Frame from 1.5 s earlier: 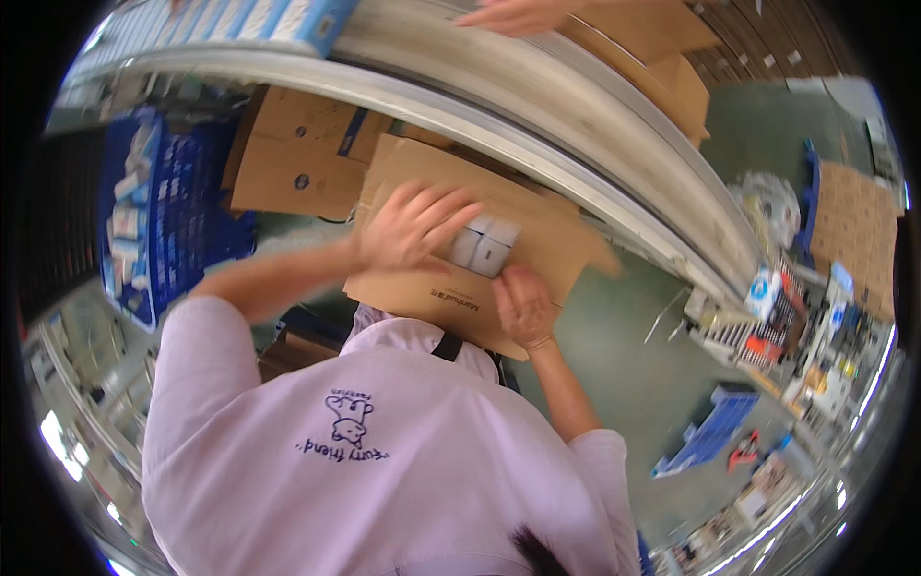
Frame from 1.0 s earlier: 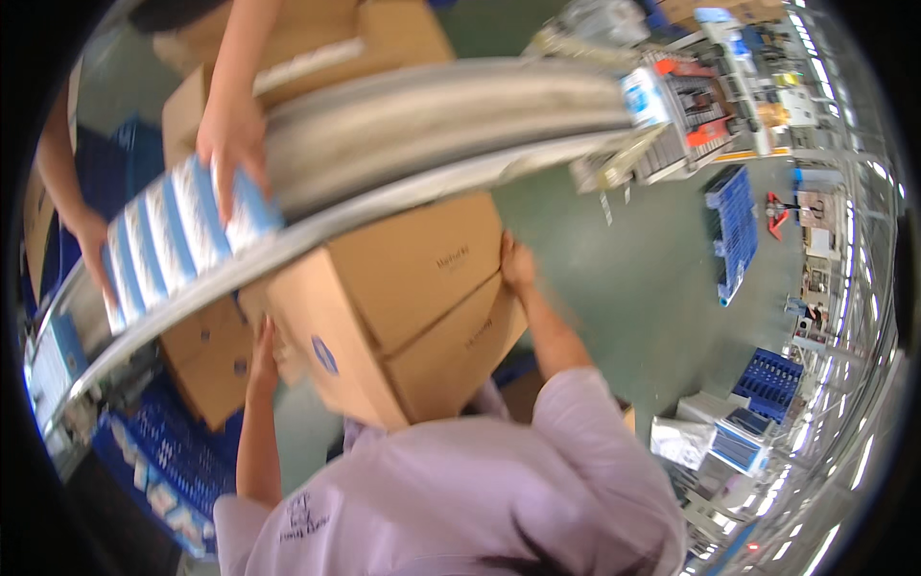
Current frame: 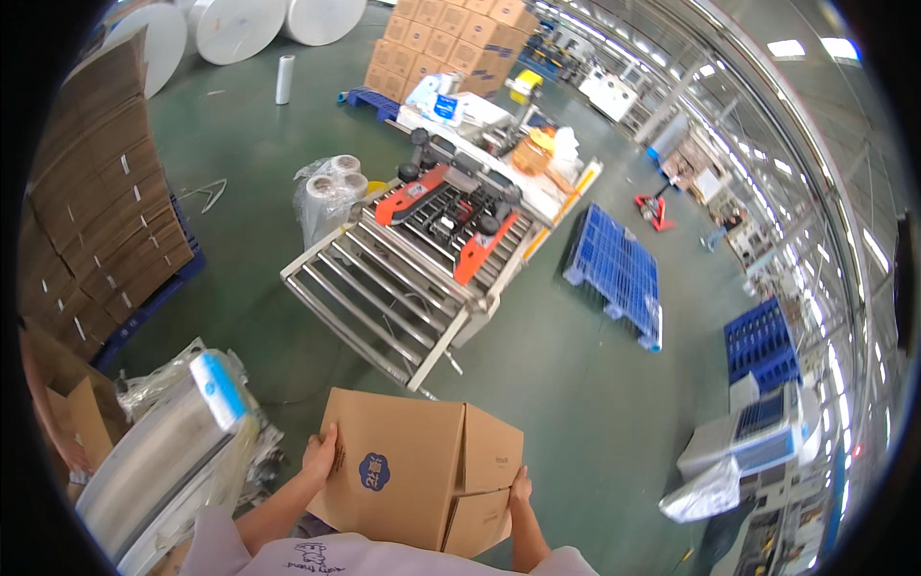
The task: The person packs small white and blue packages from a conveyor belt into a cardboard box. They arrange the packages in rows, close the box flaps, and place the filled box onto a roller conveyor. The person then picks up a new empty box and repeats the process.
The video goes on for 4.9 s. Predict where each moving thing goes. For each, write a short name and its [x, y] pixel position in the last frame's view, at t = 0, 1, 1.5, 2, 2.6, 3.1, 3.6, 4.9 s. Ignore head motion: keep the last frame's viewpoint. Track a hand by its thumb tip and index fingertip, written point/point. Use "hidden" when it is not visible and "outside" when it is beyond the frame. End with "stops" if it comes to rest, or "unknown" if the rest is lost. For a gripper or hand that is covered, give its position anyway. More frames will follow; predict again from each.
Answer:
filled cardboard box: [417, 472] [413, 210] [434, 193] [435, 197] hidden hidden hidden hidden
left hand: [328, 422]/[316, 434] [382, 242]/[346, 238] [394, 266]/[388, 270] [379, 473]/[381, 472] outside unknown
right hand: [520, 460]/[508, 470] [404, 215]/[412, 193] [404, 221]/[404, 195] [394, 382]/[376, 372] [319, 478]/[308, 470] [255, 555]/[251, 550] unknown

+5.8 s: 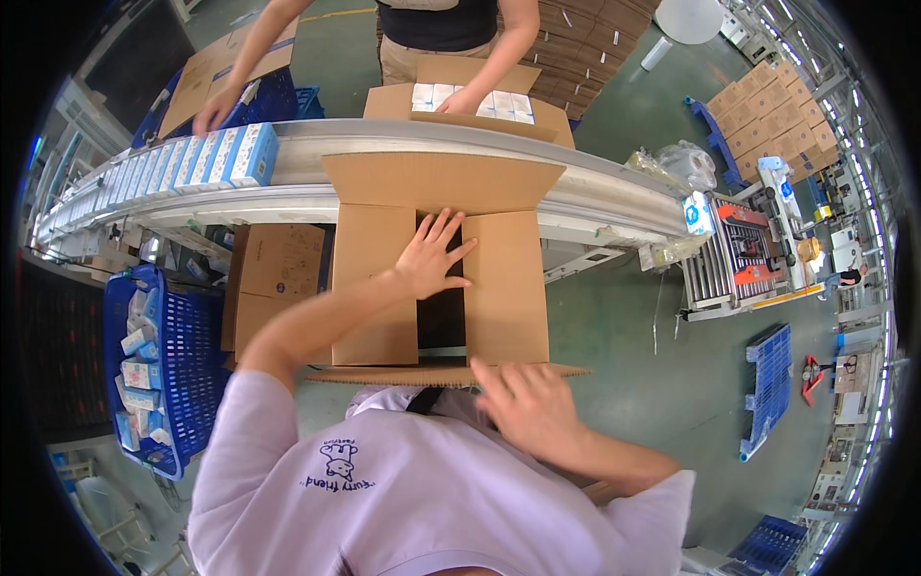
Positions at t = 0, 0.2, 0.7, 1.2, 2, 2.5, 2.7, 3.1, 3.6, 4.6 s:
cardboard box with blue stripe: [440, 274] [465, 280] [368, 277] [418, 276] [429, 286] [432, 284] [437, 291] [427, 287] [417, 285] [396, 277]
row of white and blue packages: hidden hidden hidden hidden hidden hidden hidden hidden [255, 164] [386, 161]
left hand: [470, 274]/[479, 237] [487, 205]/[512, 175] [292, 259]/[282, 238] [311, 267]/[339, 283] [357, 292]/[330, 277] [353, 333]/[333, 294] [357, 334]/[335, 290] [350, 338]/[350, 312] [354, 342]/[342, 318] [336, 151]/[305, 163]
right hand: [484, 383]/[483, 350] [496, 305]/[494, 270] [462, 311]/[464, 299] [353, 311]/[368, 265] [557, 304]/[567, 285] [553, 302]/[554, 308] [541, 313]/[542, 311] [494, 291]/[512, 280] [501, 264]/[515, 235] [458, 153]/[483, 156]

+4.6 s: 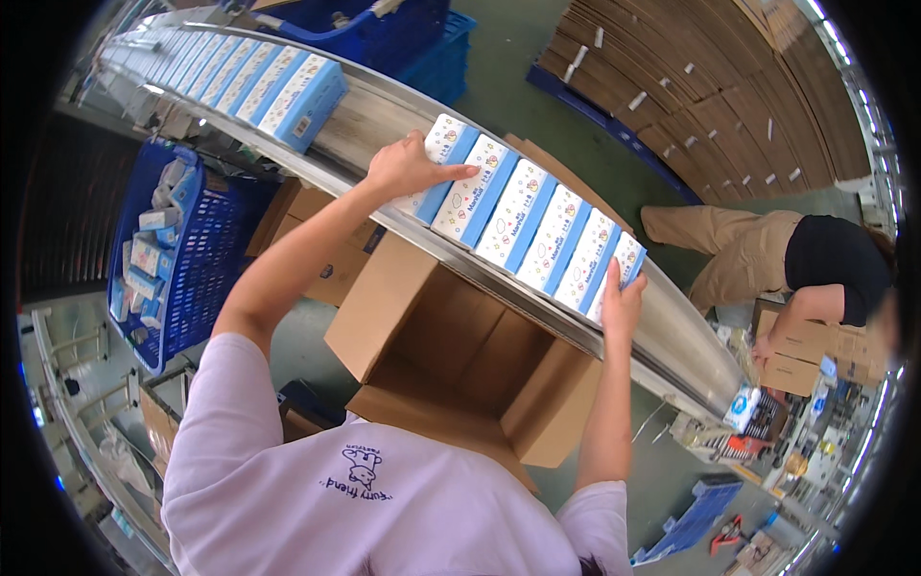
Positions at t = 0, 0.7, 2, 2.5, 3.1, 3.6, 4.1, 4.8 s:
row of white and blue packages: [525, 219] [448, 413] [451, 388] stops
row of white and blue packages: [266, 84] [266, 84] [471, 186] [551, 312] [467, 365] stops
row of white and blue packages: hidden hidden [256, 73] [256, 73] [256, 73] [256, 73] [380, 125] [542, 336]
left hand: [472, 174]/[422, 152] [429, 372]/[403, 349] [420, 126]/[372, 107] [489, 316]/[448, 208] [433, 392]/[447, 335] [437, 364]/[458, 328] [321, 81]/[283, 79] [481, 358]/[438, 252]
right hand: [607, 260]/[625, 265] [506, 410]/[523, 408] [589, 270]/[604, 252] [627, 391]/[694, 385] [473, 414]/[504, 371] [509, 382]/[512, 346] [577, 279]/[582, 267] [628, 422]/[684, 419]

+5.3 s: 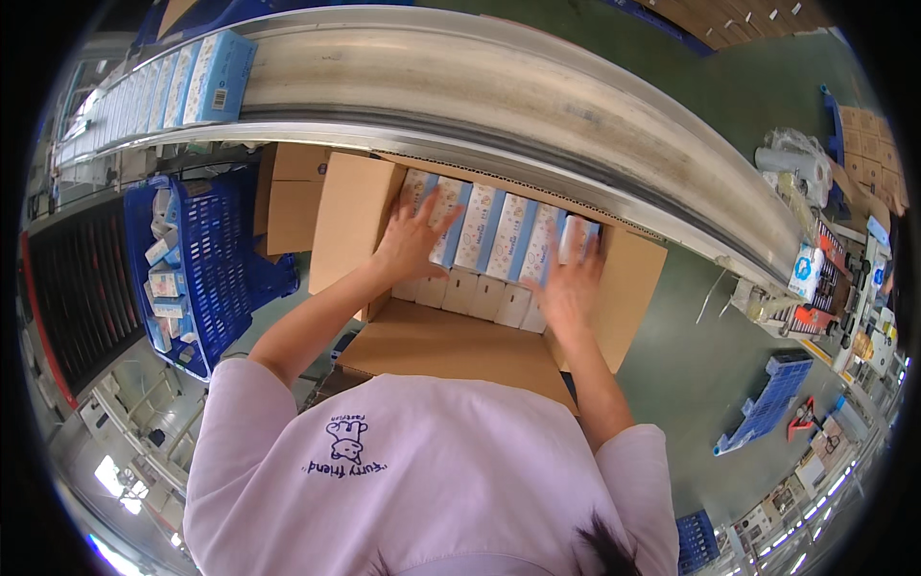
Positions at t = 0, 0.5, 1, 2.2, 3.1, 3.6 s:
row of white and blue packages: [497, 233] [497, 229] [472, 210] stops
row of white and blue packages: [184, 86] [184, 86] [184, 86] [519, 222] [477, 299] [476, 309]
left hand: [442, 269]/[458, 197] [467, 245]/[429, 222] [357, 194]/[365, 175] [365, 243]/[319, 156] [453, 272]/[445, 228] [457, 313]/[494, 268]
right hand: [528, 275]/[562, 222] [530, 246]/[565, 243] [505, 275]/[521, 265] [644, 311]/[726, 286] [528, 303]/[563, 263] [542, 280]/[538, 230]

